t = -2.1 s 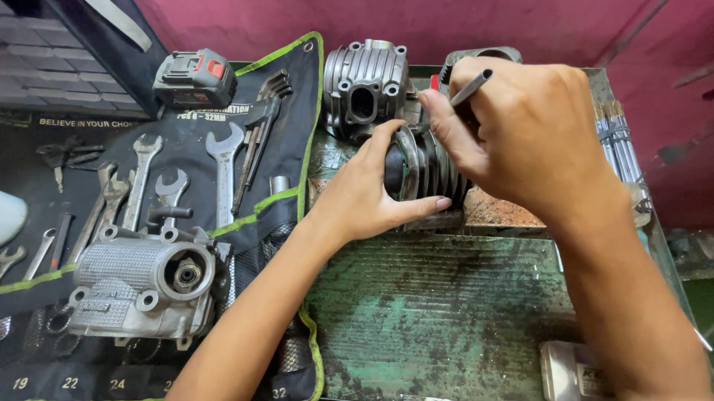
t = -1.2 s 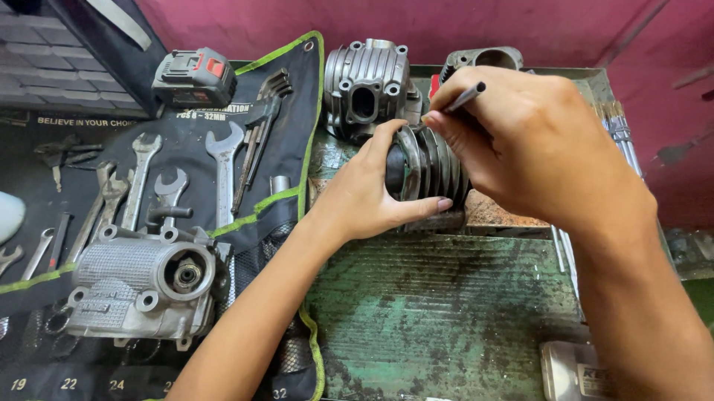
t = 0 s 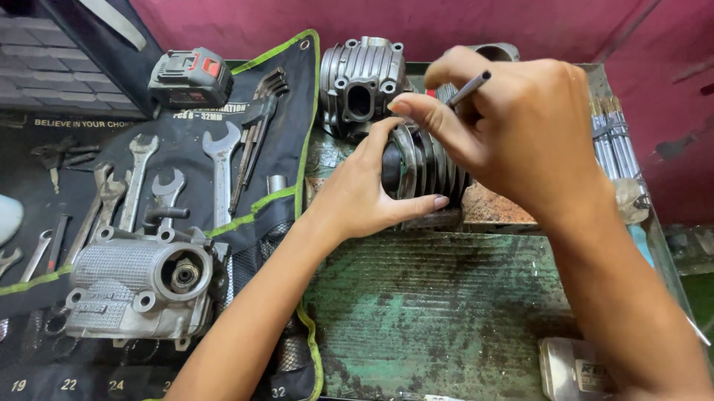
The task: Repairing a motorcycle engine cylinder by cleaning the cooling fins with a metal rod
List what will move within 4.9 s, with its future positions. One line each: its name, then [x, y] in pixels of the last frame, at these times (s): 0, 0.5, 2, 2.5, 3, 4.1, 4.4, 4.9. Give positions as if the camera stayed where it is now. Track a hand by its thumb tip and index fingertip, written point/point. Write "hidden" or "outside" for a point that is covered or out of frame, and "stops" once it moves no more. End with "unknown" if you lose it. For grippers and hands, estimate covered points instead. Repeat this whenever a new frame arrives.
thin hollow metal rod: [453, 101] [441, 117] [477, 112] [474, 124] [458, 109] [455, 119] [458, 114] [455, 137]
right hand: [398, 101]/[435, 88] [434, 134]/[449, 124] [448, 87]/[518, 137] [446, 96]/[509, 148] [443, 125]/[436, 118] [424, 122]/[435, 126] [444, 124]/[441, 109] [391, 112]/[468, 143]

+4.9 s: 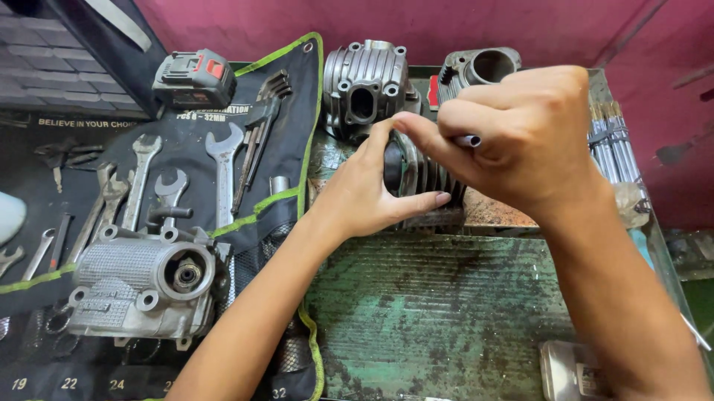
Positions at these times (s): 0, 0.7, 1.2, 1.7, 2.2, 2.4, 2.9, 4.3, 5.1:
thin hollow metal rod: [457, 139] [450, 135] [465, 122] [452, 125] [454, 133] [489, 103] [490, 110] [478, 123] [455, 113]
right hand: [394, 114]/[471, 145] [434, 151]/[434, 134] [417, 109]/[446, 121] [432, 135]/[459, 134] [417, 101]/[479, 144] [447, 76]/[527, 129] [463, 86]/[511, 130] [458, 135]/[458, 131] [419, 136]/[440, 132]

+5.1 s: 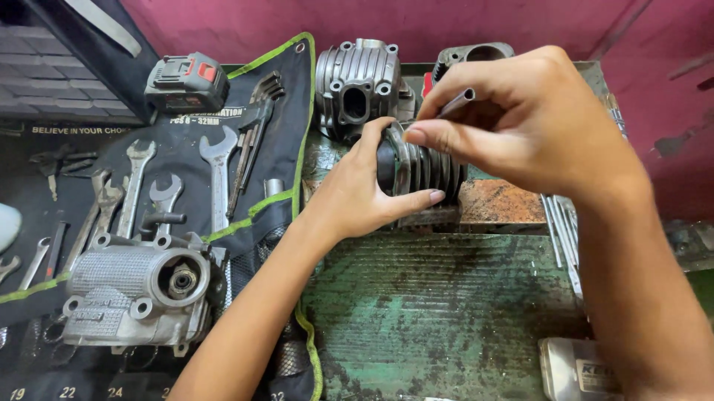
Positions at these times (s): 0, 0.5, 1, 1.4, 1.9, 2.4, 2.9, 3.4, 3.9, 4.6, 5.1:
thin hollow metal rod: [444, 111] [451, 119] [489, 90] [475, 92] [452, 136] [459, 113] [456, 102] [458, 103] [444, 124] [451, 118] [469, 139]
right hand: [408, 135]/[429, 131] [406, 113]/[480, 128] [454, 50]/[492, 103] [432, 62]/[503, 118] [410, 152]/[435, 146] [428, 127]/[442, 128] [409, 105]/[420, 102] [427, 99]/[454, 122] [429, 148]/[428, 132] [407, 127]/[504, 134] [441, 162]/[449, 143]

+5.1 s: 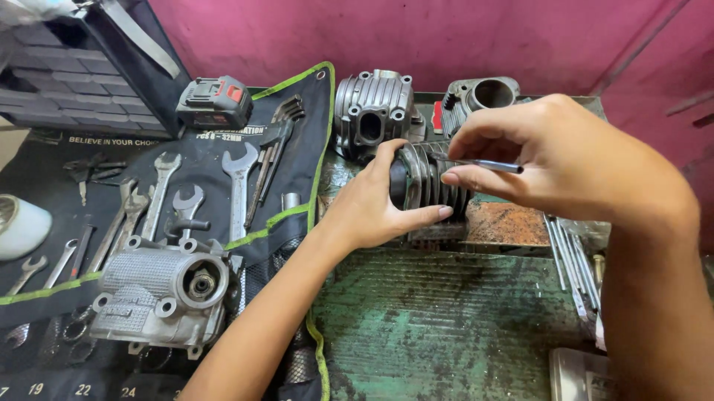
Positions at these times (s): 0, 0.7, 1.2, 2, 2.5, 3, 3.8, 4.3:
thin hollow metal rod: [477, 163] [465, 130] [466, 117] [480, 97] [474, 92] [471, 104] [481, 98] [456, 104]
right hand: [452, 182]/[459, 166] [433, 115]/[494, 152] [437, 135]/[441, 134] [453, 110]/[459, 113] [443, 105]/[470, 119] [427, 114]/[475, 134] [454, 80]/[477, 128] [425, 123]/[444, 126]

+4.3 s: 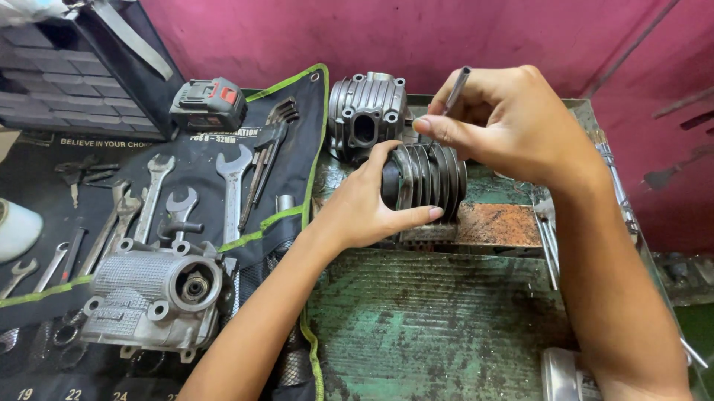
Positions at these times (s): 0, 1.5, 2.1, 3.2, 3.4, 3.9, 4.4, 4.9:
thin hollow metal rod: [447, 107] [459, 105] [467, 85] [471, 92] [475, 90] [457, 101] [442, 108] [443, 103]
left hand: [436, 216]/[400, 144] [434, 208]/[401, 142] [436, 204]/[400, 142] [430, 199]/[397, 138] [430, 201]/[399, 138] [432, 205]/[401, 140] [434, 211]/[403, 141] [434, 215]/[403, 141]
right hand: [417, 126]/[435, 128] [435, 115]/[440, 122] [450, 91]/[449, 91] [446, 95]/[454, 110] [449, 96]/[457, 110] [434, 110]/[436, 123] [426, 122]/[427, 121] [423, 113]/[424, 111]

